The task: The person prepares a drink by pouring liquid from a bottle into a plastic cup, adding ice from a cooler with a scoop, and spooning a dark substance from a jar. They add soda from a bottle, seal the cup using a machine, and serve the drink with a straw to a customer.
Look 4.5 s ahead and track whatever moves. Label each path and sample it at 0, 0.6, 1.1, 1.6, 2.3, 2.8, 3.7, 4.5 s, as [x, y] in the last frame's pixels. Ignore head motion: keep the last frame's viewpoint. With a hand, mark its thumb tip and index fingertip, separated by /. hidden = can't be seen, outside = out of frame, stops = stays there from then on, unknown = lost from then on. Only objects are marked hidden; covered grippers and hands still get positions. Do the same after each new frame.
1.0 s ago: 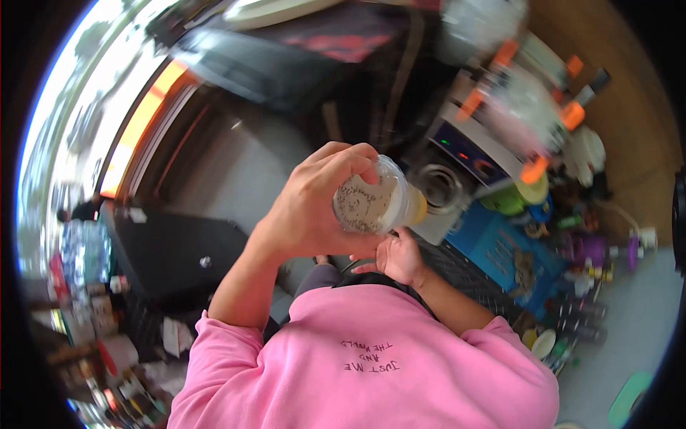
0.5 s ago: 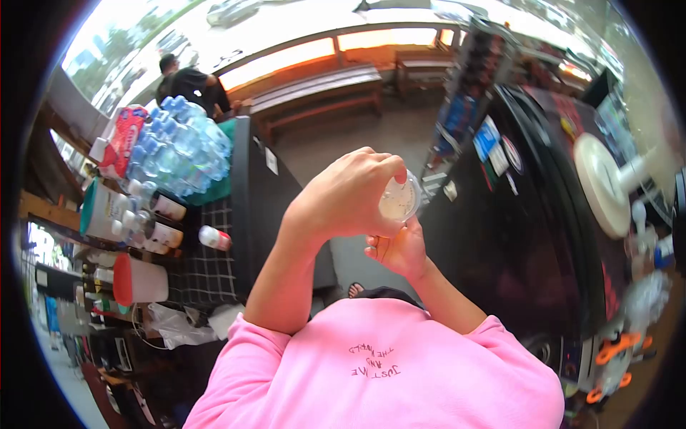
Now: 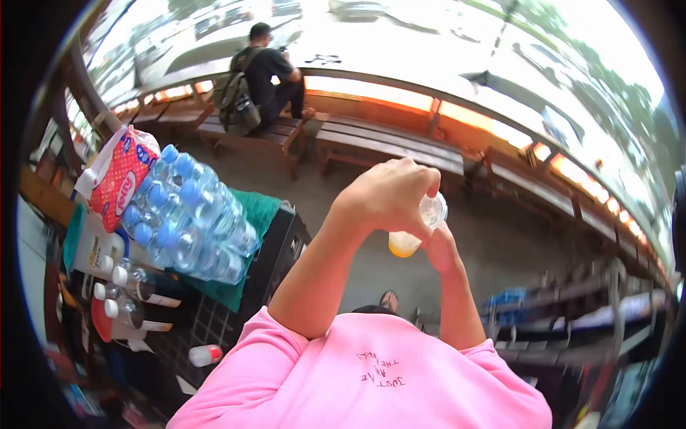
sealed clear plastic drink cup: [418, 223] [341, 91] [275, 77] [222, 94] [198, 103] [195, 100] [281, 62] [337, 50]
green wrapped straw: hidden hidden hidden hidden hidden [101, 127] [276, 47] [336, 41]
left hand: [426, 231]/[423, 191] [341, 80]/[335, 66] [242, 64]/[232, 64] [121, 144]/[118, 147] [109, 147]/[107, 151] [102, 124]/[100, 128] [264, 51]/[264, 50] [328, 43]/[320, 42]
right hand: [427, 221]/[409, 209] [326, 102]/[325, 89] [272, 86]/[269, 80] [220, 104]/[214, 100] [195, 113]/[193, 109] [192, 109]/[191, 105] [276, 67]/[279, 60] [331, 52]/[336, 50]

